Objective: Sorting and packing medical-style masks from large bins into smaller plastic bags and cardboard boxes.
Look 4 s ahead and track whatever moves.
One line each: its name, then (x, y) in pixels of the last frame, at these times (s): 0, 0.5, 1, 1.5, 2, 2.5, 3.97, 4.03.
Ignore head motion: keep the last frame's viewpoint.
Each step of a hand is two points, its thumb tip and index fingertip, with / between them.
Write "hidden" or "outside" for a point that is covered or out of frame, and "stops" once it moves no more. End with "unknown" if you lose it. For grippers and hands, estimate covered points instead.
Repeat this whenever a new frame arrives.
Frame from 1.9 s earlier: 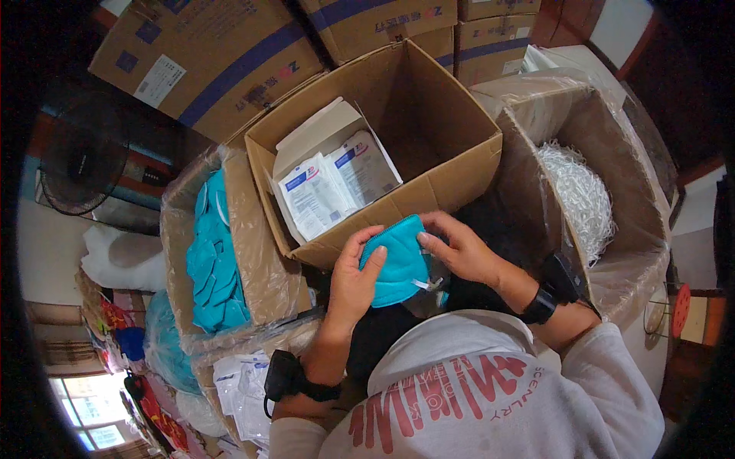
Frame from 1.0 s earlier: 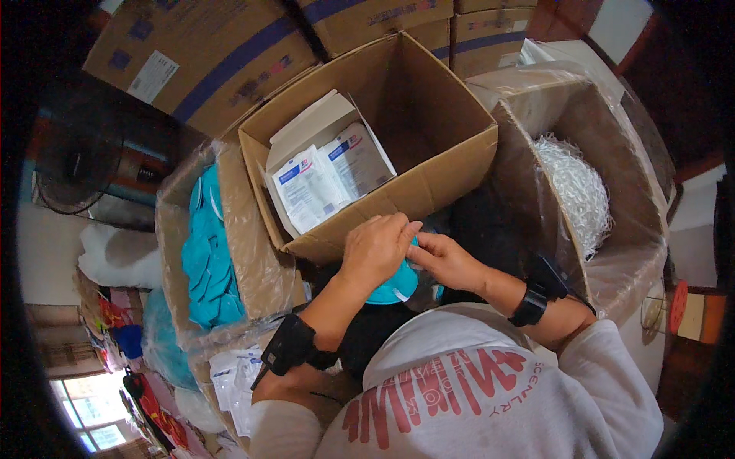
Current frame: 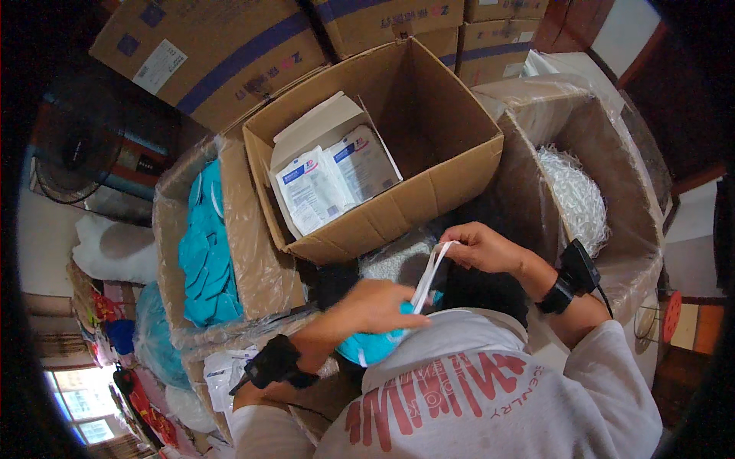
stack of teal masks with white straps: (377, 337) (389, 325) (376, 347) (386, 323) (333, 270) (303, 276) (384, 336) (389, 334)
left hand: (430, 326)/(425, 302) (428, 292)/(420, 287) (443, 366)/(439, 359) (376, 272)/(384, 288) (290, 194)/(301, 211) (253, 198)/(267, 222) (400, 291)/(402, 296) (409, 291)/(412, 297)
right hand: (440, 250)/(439, 260) (431, 304)/(441, 300) (485, 354)/(493, 354) (547, 243)/(543, 261) (387, 266)/(375, 302) (391, 276)/(384, 279) (407, 276)/(410, 291) (409, 273)/(412, 287)

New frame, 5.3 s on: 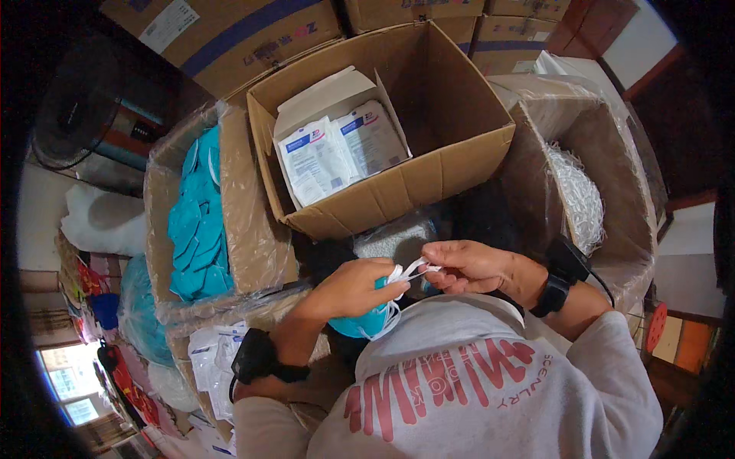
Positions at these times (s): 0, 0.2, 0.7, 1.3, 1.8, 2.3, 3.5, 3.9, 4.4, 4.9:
stack of teal masks with white straps: (365, 318) (375, 307) (403, 300) (387, 304) (394, 301) (377, 304) (412, 332) (352, 329) (357, 278) (367, 288)
left hand: (405, 289)/(396, 287) (414, 279)/(401, 274) (416, 259)/(429, 264) (409, 265)/(411, 271) (386, 247)/(399, 253) (374, 260)/(382, 276) (431, 341)/(417, 330) (372, 315)/(365, 306) (370, 221)/(366, 235) (345, 209)/(371, 234)
right hand: (427, 249)/(427, 267) (434, 235)/(430, 258) (442, 251)/(443, 259) (431, 234)/(429, 242) (425, 268)/(421, 264) (410, 248)/(395, 223) (472, 335)/(480, 331) (525, 260)/(523, 271) (414, 232)/(412, 221) (393, 281)/(368, 245)

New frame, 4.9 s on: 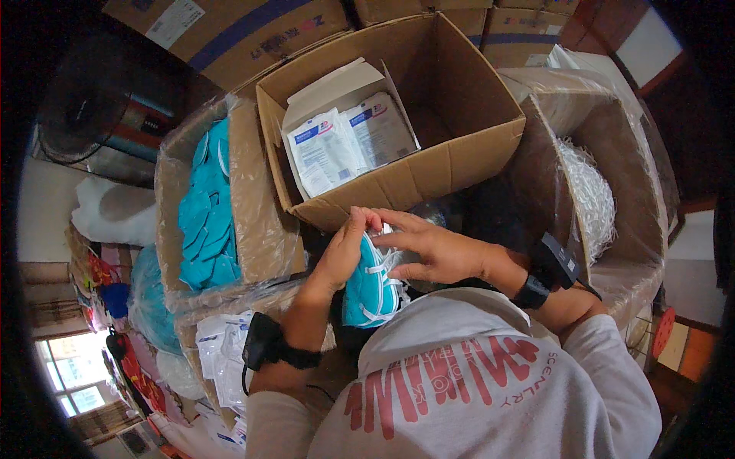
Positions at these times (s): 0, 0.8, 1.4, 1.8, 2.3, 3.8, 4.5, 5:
stack of teal masks with white straps: (371, 285) (373, 276) (386, 260) (370, 202) (332, 184) (467, 132) (522, 205) (398, 149)
left hand: (351, 205)/(377, 230) (346, 208)/(365, 228) (367, 210)/(367, 219) (350, 152)/(363, 178) (278, 146)/(305, 150) (423, 84)/(442, 102) (535, 147)/(518, 162) (375, 133)/(373, 119)
right hand: (397, 277)/(373, 241) (398, 261)/(391, 266) (398, 223)/(393, 230) (326, 282)/(342, 275) (388, 202)/(377, 206) (477, 257)/(478, 252) (548, 203)/(537, 193) (522, 197)/(511, 196)

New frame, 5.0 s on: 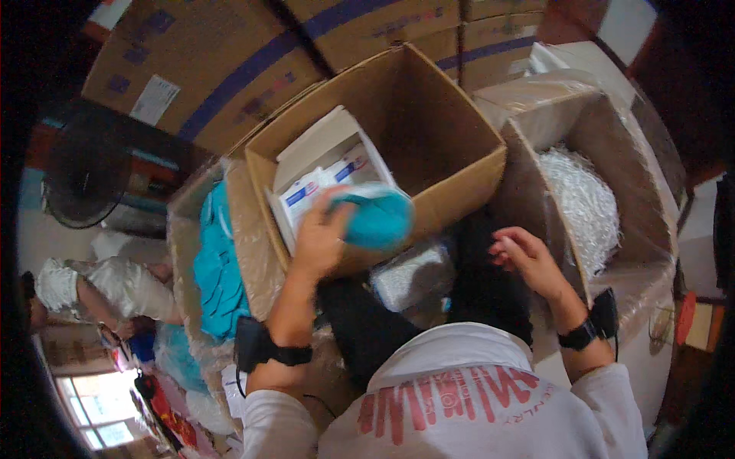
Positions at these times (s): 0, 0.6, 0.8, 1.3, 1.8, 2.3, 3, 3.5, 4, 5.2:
bunch of white printed mask packets: (304, 197) (304, 197) (312, 207) (311, 206) (274, 216) (380, 252) (387, 320) (393, 346) (386, 321) (363, 331)
stack of teal masks with white straps: hidden hidden hidden hidden (282, 219) hidden hidden hidden (389, 304) (366, 285)
left hand: (348, 207)/(347, 190) (328, 206)/(319, 193) (353, 202)/(328, 177) (323, 207)/(299, 189) (259, 223)/(259, 212) (385, 300)/(393, 271) (409, 300)/(404, 293) (402, 291)/(408, 295) (361, 258)/(364, 259) (318, 281)/(322, 274)
right hand: (506, 241)/(496, 239) (484, 261)/(482, 260) (482, 271)/(480, 270) (478, 267)/(476, 266) (464, 270)/(463, 270) (417, 218)/(403, 224) (433, 301)/(447, 288) (424, 345)/(430, 334) (438, 338)/(448, 325) (396, 273)/(404, 270)

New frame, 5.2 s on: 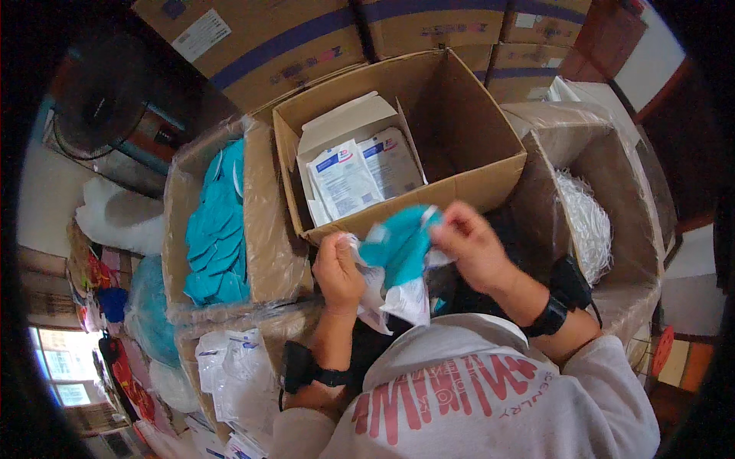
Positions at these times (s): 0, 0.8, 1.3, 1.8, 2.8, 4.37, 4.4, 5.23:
bunch of white printed mask packets: (390, 293) (390, 310) (389, 321) (344, 297) (267, 369) hidden hidden hidden
stack of teal masks with white straps: (401, 242) (455, 301) (436, 316) (349, 228) (429, 201) (379, 264) (379, 265) (389, 269)
left hand: (342, 239)/(345, 235) (366, 276)/(366, 271) (371, 283)/(370, 278) (277, 259)/(282, 257) (279, 352)/(278, 348) (368, 269)/(367, 253) (367, 271)/(366, 255) (366, 268)/(364, 248)
right hand: (434, 231)/(440, 232) (407, 284)/(400, 277) (395, 299)/(396, 290) (368, 206)/(366, 213) (448, 194)/(447, 192) (412, 263)/(420, 259) (413, 267)/(421, 264) (406, 267)/(403, 256)

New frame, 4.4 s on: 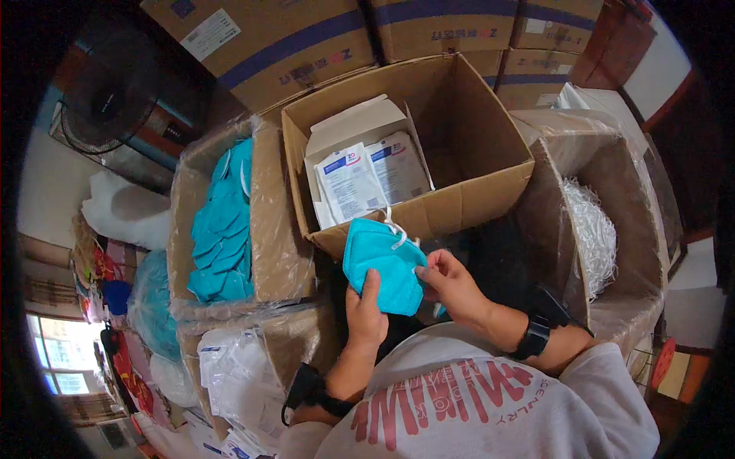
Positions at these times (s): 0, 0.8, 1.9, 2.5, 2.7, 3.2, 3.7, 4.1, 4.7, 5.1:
stack of teal masks with white straps: (384, 266) (393, 271) (316, 285) (383, 351) (374, 375) (381, 357) (337, 287) (309, 275) (294, 276) (369, 353)
left hand: (372, 272)/(372, 255) (371, 269)/(370, 249) (306, 227)/(310, 241) (409, 309)/(413, 299) (429, 343)/(429, 349) (438, 370)/(438, 363) (316, 204)/(333, 225) (283, 200)/(298, 207) (264, 221)/(277, 223) (406, 325)/(395, 315)
right hand: (418, 269)/(426, 266) (411, 270)/(408, 259) (456, 271)/(455, 286) (413, 318)/(411, 321) (435, 347)/(437, 342) (550, 337)/(550, 343) (426, 209)/(411, 230) (382, 288)/(369, 321) (381, 317)/(382, 330) (399, 308)/(400, 306)

